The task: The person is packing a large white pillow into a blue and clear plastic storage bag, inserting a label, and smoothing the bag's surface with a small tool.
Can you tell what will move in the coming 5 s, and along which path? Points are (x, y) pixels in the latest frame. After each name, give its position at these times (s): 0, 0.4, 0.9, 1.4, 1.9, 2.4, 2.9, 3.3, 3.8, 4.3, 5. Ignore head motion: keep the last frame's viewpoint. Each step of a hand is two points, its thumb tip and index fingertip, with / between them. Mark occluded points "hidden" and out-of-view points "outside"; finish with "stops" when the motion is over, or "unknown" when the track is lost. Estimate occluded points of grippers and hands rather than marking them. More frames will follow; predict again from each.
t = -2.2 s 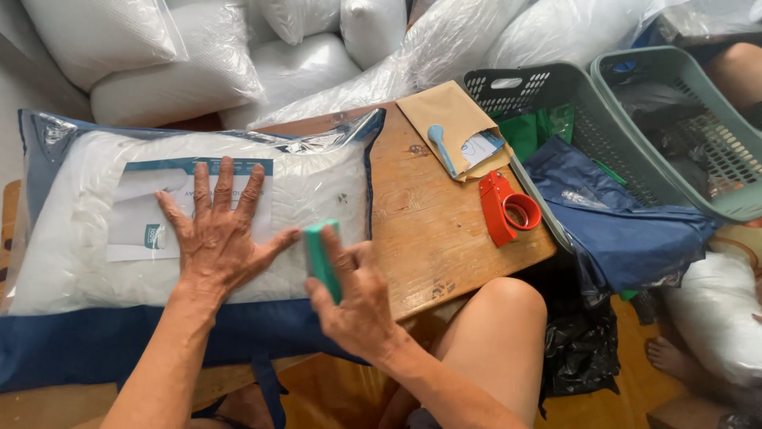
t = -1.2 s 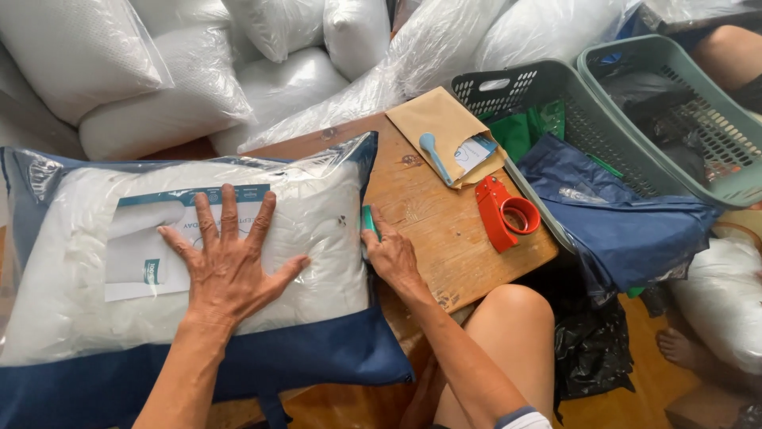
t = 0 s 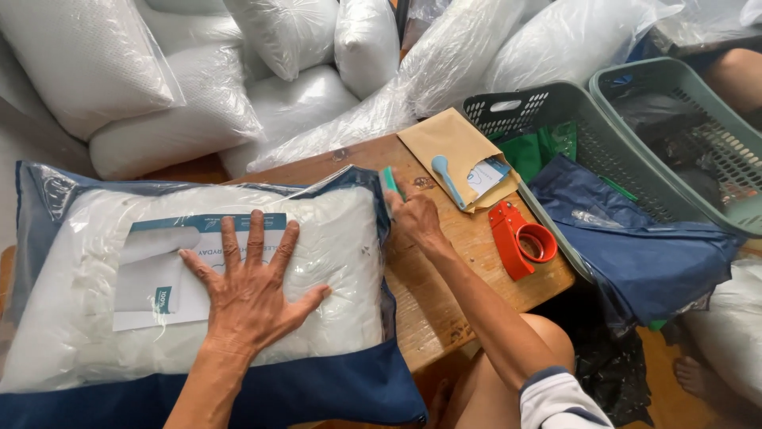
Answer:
green hand brush: (389, 186) (328, 183) (352, 200) (397, 172) (388, 249) (380, 315) (362, 267) (360, 272) (339, 272) (381, 259) (385, 202)
left hand: (327, 290)/(293, 219) (330, 290)/(297, 220) (328, 288)/(295, 217) (329, 288)/(294, 216) (325, 288)/(289, 215) (326, 291)/(289, 218) (325, 287)/(289, 220) (326, 287)/(289, 220) (290, 270)/(283, 217) (309, 277)/(284, 218) (318, 282)/(280, 217)
right hand: (387, 194)/(391, 169) (323, 188)/(318, 178) (357, 211)/(359, 175) (393, 181)/(409, 152) (391, 252)/(394, 225) (384, 328)/(386, 292) (357, 285)/(361, 242) (357, 287)/(367, 245) (330, 296)/(337, 244) (376, 268)/(386, 240) (381, 212)/(389, 187)

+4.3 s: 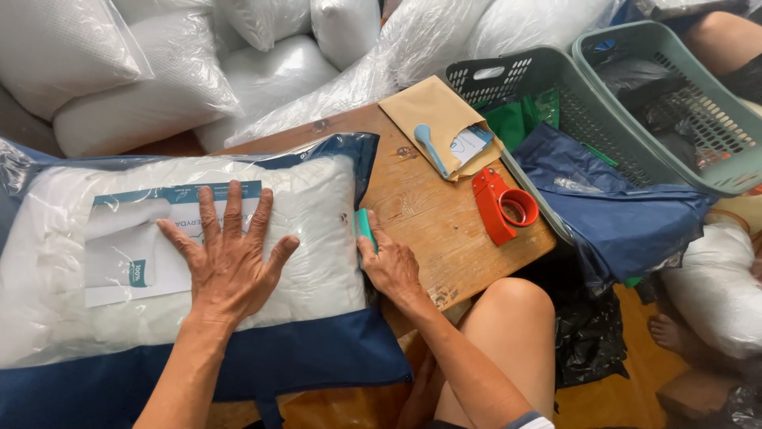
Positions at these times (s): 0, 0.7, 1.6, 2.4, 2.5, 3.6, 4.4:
green hand brush: (366, 230) (367, 174) (380, 141) (335, 325) (321, 244) (373, 342) (391, 272)
left hand: (292, 246)/(265, 190) (302, 251)/(261, 189) (313, 252)/(260, 183) (267, 234)/(258, 196) (262, 232)/(259, 196) (293, 231)/(257, 195) (310, 261)/(252, 186)
right hand: (361, 239)/(370, 211) (364, 183)/(371, 158) (378, 154)/(394, 125) (367, 326)/(326, 302) (341, 265)/(317, 230) (390, 319)/(357, 322) (385, 295)/(379, 252)

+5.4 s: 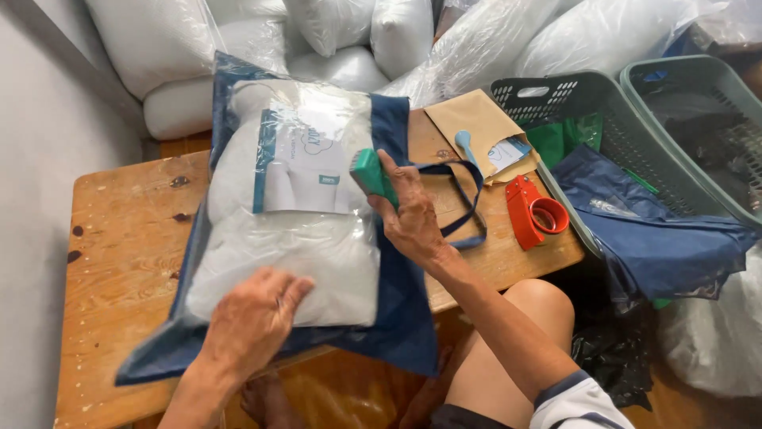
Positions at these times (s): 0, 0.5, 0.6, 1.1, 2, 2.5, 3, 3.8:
green hand brush: (374, 178) (366, 277) (369, 270) (345, 262) (339, 283) (358, 288) (359, 267) (337, 234)
blue and clear bag with white pillow: (304, 214) (298, 219) (301, 214) (274, 171) (285, 162) (290, 172) (291, 175) (280, 177)
left hand: (303, 284)/(287, 272) (309, 241)/(286, 187) (311, 243)/(283, 188) (312, 213)/(291, 151) (312, 212)/(286, 151) (293, 303)/(291, 304) (289, 308)/(288, 314) (297, 318)/(295, 323)
right hand: (375, 199)/(383, 153) (368, 289)/(372, 251) (367, 282)/(376, 245) (353, 258)/(341, 244) (347, 292)/(337, 268) (365, 303)/(354, 276) (363, 280)/(356, 251) (346, 247)/(337, 224)

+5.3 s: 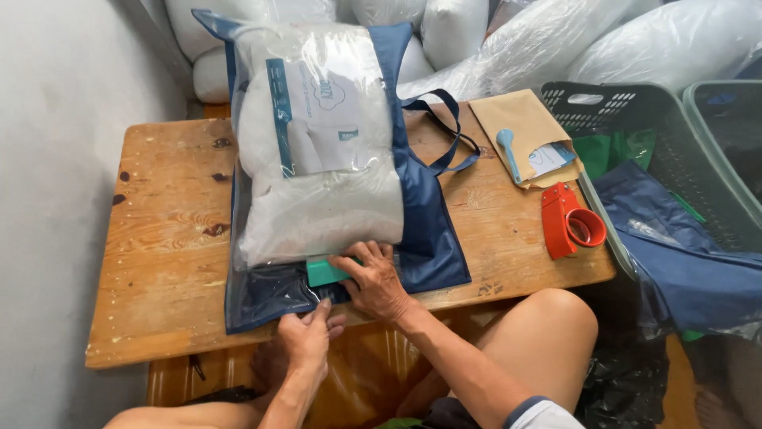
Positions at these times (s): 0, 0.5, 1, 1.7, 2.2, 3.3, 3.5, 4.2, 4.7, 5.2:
green hand brush: (331, 271) (339, 303) (331, 296) (289, 304) (251, 257) (281, 276) (294, 302) (323, 282) (354, 251) (389, 311)
blue and clear bag with white pillow: (331, 161) (333, 159) (325, 155) (315, 151) (313, 154) (322, 154) (327, 156) (314, 162) (318, 161) (324, 161)
left hand: (325, 303)/(320, 307) (248, 307)/(249, 315) (251, 297)/(242, 306) (247, 321)/(247, 320) (251, 322)/(248, 322) (269, 306)/(247, 280) (269, 308)/(242, 282) (268, 286)/(241, 253) (341, 291)/(300, 245) (353, 308)/(302, 246)
right hand: (345, 274)/(330, 255) (356, 316)/(338, 289) (339, 310)/(325, 280) (299, 322)/(282, 297) (257, 273)/(241, 247) (287, 279)/(274, 258) (307, 314)/(290, 293) (333, 293)/(316, 271) (364, 266)/(350, 246) (414, 308)/(389, 301)

